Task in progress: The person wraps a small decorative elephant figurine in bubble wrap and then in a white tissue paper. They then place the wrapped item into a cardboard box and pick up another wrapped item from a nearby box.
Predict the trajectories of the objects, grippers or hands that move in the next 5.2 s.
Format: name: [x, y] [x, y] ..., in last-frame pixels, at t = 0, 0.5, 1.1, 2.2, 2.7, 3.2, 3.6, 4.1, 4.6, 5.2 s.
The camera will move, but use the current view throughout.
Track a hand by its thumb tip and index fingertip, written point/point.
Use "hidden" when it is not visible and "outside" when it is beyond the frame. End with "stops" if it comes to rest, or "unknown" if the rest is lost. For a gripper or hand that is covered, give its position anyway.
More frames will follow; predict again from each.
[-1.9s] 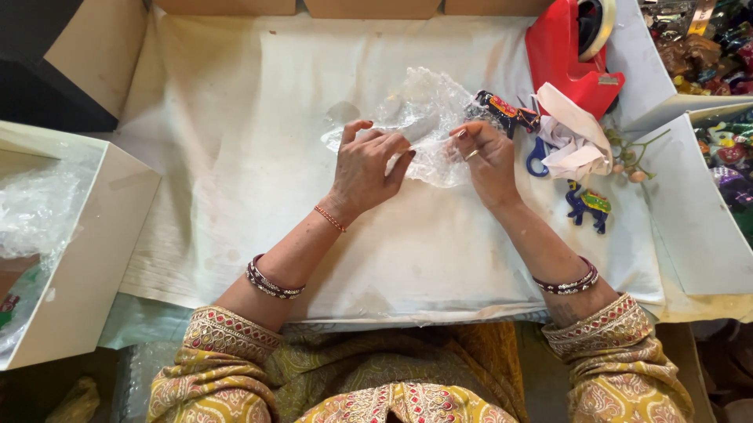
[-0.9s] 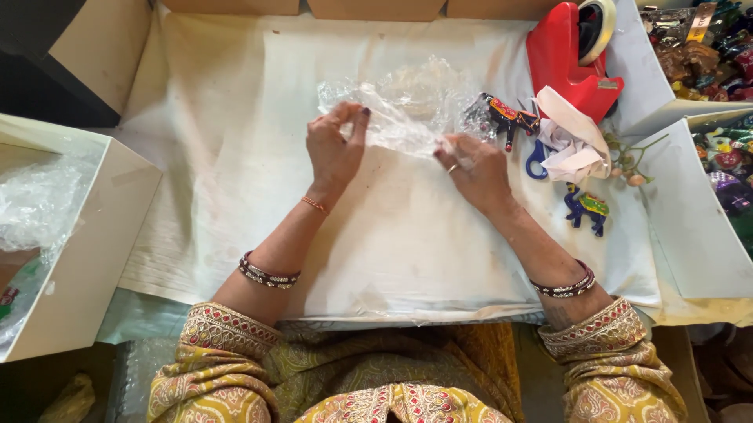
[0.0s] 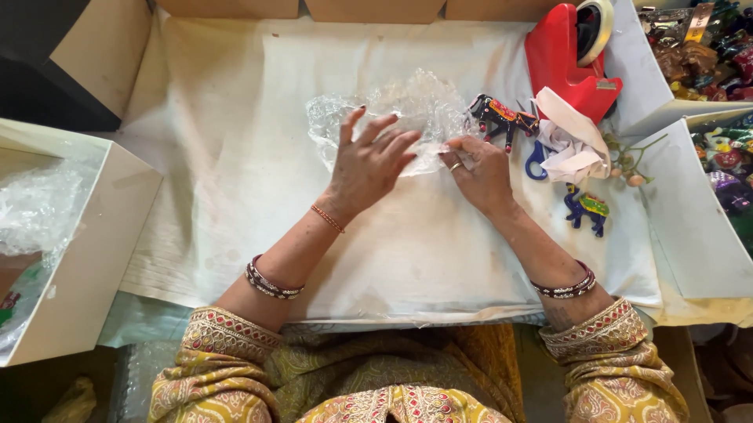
clear bubble wrap sheet: [398, 118] [396, 122] [393, 121] [385, 136] [382, 142] [384, 141] [382, 159] [384, 179] [389, 176] [400, 162]
left hand: [415, 155]/[416, 134] [408, 163]/[408, 158] [409, 156]/[404, 157] [410, 189]/[411, 191] [428, 225]/[424, 218] [408, 203]/[374, 210] [389, 236]/[401, 234] [406, 171]/[411, 144] [366, 150]/[367, 124] [405, 193]/[404, 148]
right hand: [443, 154]/[448, 146] [436, 159]/[434, 152] [446, 151]/[446, 152] [444, 149]/[446, 140] [424, 173]/[422, 147] [429, 172]/[446, 134] [426, 167]/[432, 145] [408, 229]/[406, 166] [410, 216]/[404, 166] [480, 135]/[483, 114]

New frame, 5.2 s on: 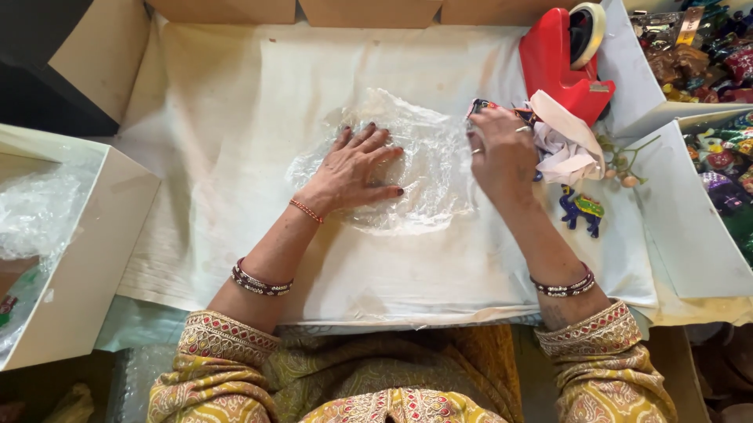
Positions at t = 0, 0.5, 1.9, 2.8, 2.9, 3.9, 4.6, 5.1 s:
clear bubble wrap sheet: [394, 165] [395, 165] [398, 161] [399, 158] [399, 158] [399, 158] [397, 150] [394, 130]
black and red painted animal figurine: [494, 112] [495, 118] [423, 154] [399, 147] [398, 149] [406, 152] [398, 149] [398, 149]
left hand: [400, 195]/[398, 151] [401, 195]/[398, 150] [378, 159]/[380, 133] [360, 147]/[374, 131] [367, 150]/[377, 137] [399, 169]/[399, 149] [427, 232]/[422, 230] [412, 172]/[421, 162]
right hand: [473, 136]/[475, 115] [499, 135]/[518, 117] [448, 153]/[443, 141] [437, 176]/[417, 153] [438, 181]/[417, 152] [419, 186]/[411, 170] [429, 179]/[416, 164] [468, 172]/[433, 154]

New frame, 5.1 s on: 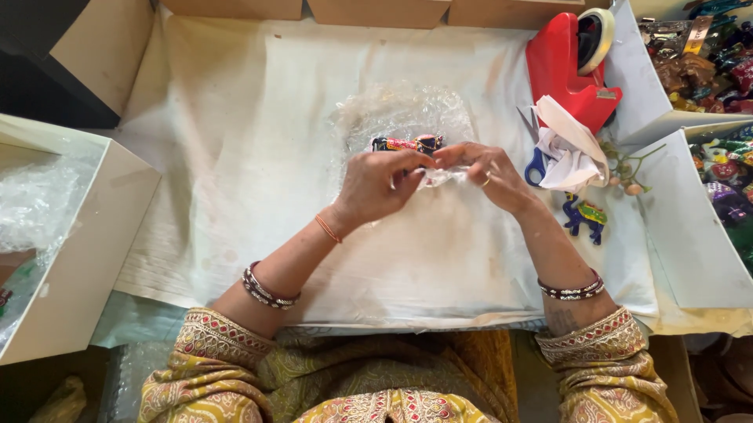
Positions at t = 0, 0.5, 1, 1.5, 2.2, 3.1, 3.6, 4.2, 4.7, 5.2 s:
clear bubble wrap sheet: [404, 132] [406, 132] [409, 129] [410, 136] [407, 141] [395, 160] [397, 163] [418, 164] [407, 165] [415, 167]
black and red painted animal figurine: [405, 146] [405, 146] [405, 146] [408, 154] [407, 159] [405, 178] [404, 179] [424, 170] stops
left hand: [419, 174]/[429, 164] [403, 171]/[417, 145] [376, 129]/[368, 139] [372, 143]/[367, 132] [370, 158]/[400, 145] [361, 132]/[363, 113] [395, 144]/[391, 99] [411, 186]/[418, 172] [420, 216]/[421, 178] [422, 219]/[424, 189]
right hand: [476, 176]/[440, 157] [450, 158]/[445, 160] [463, 139]/[457, 147] [464, 134]/[459, 147] [492, 129]/[503, 109] [427, 176]/[418, 161] [423, 176]/[414, 159] [438, 167]/[427, 136] [432, 173]/[424, 165] [469, 153]/[458, 149]

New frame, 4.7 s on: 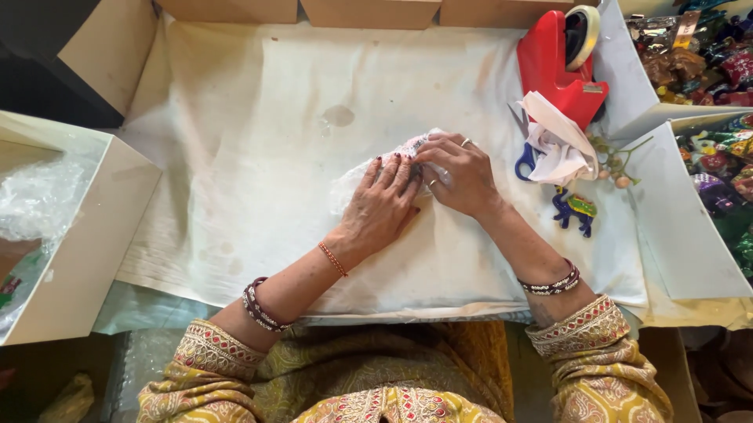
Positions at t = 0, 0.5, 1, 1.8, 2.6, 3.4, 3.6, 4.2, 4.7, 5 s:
clear bubble wrap sheet: [400, 159] [408, 161] [399, 163] [413, 163] [420, 158] [421, 157] [420, 158] [431, 109] [446, 132] [449, 129]
black and red painted animal figurine: [406, 159] [409, 161] [402, 163] [410, 169] [416, 169] [416, 166] [415, 167] [411, 127] [425, 144] [420, 144]
left hand: [415, 210]/[415, 172] [416, 213]/[418, 183] [427, 211]/[423, 192] [380, 204]/[414, 190] [413, 176]/[397, 152] [414, 165]/[383, 132] [413, 170]/[390, 147] [417, 154]/[413, 121] [429, 172]/[426, 143] [424, 161]/[421, 134]
right hand: [426, 167]/[417, 159] [463, 147]/[452, 143] [431, 175]/[408, 152] [428, 172]/[407, 156] [435, 171]/[411, 157] [423, 176]/[418, 146] [425, 175]/[418, 143] [500, 106]/[488, 100] [467, 132]/[469, 110] [487, 132]/[478, 123]

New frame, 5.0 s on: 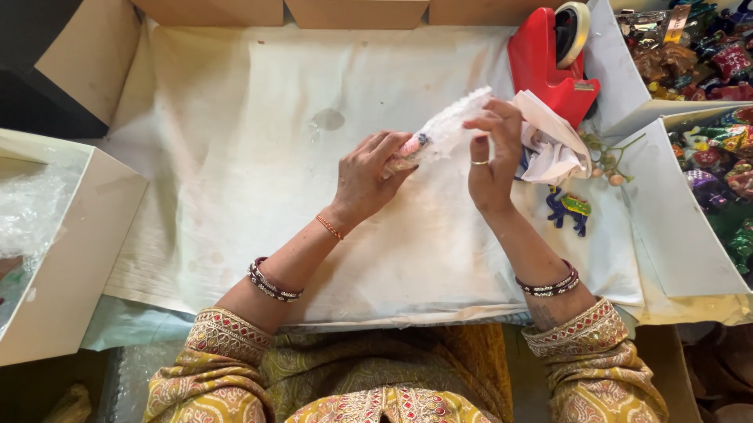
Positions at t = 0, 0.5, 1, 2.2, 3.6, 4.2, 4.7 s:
clear bubble wrap sheet: [438, 133] [444, 136] [429, 121] [404, 140] [413, 157] [412, 150] [402, 147]
black and red painted animal figurine: [409, 149] [415, 149] [400, 135] [403, 138] [411, 157] [412, 150] [399, 147]
left hand: [414, 166]/[410, 139] [406, 165]/[412, 140] [407, 159]/[395, 128] [407, 161]/[390, 140] [404, 160]/[406, 145] [400, 152]/[401, 152] [386, 140]/[385, 134]
right hand: [475, 136]/[467, 126] [465, 130]/[474, 133] [509, 124]/[503, 88] [416, 162]/[411, 153] [421, 162]/[421, 155] [416, 178]/[406, 162] [446, 153]/[436, 132]

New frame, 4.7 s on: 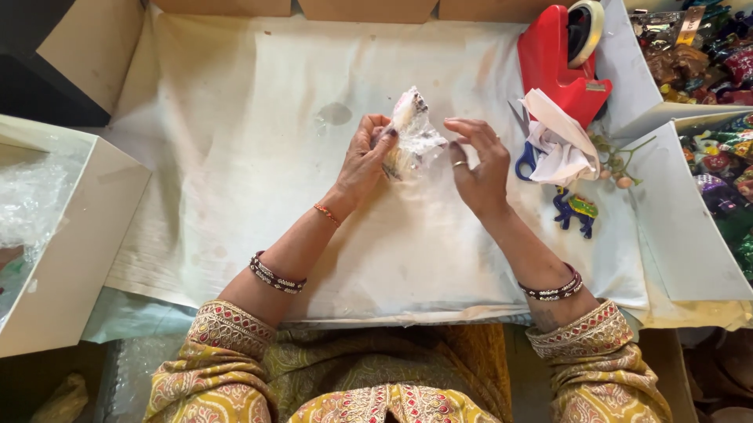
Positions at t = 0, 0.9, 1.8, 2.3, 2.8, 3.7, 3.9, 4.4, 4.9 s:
clear bubble wrap sheet: [411, 137] [421, 150] [426, 155] [416, 151] [427, 150] [426, 151] [424, 147] [399, 119] [407, 133]
black and red painted animal figurine: [407, 137] [419, 150] [423, 158] [416, 151] [426, 148] [425, 149] [423, 149] [399, 122] [407, 136]
left hand: [394, 130]/[394, 124] [411, 147]/[417, 146] [420, 161]/[419, 149] [423, 155]/[418, 138] [418, 152]/[416, 146] [418, 154]/[418, 148] [414, 146]/[411, 138] [379, 115]/[376, 114] [394, 128]/[391, 128]
right hand: [457, 145]/[448, 123] [429, 158]/[437, 139] [427, 162]/[433, 125] [425, 156]/[430, 137] [428, 155]/[433, 132] [432, 153]/[439, 128] [445, 143]/[458, 111] [443, 140]/[456, 114] [410, 169]/[415, 165]

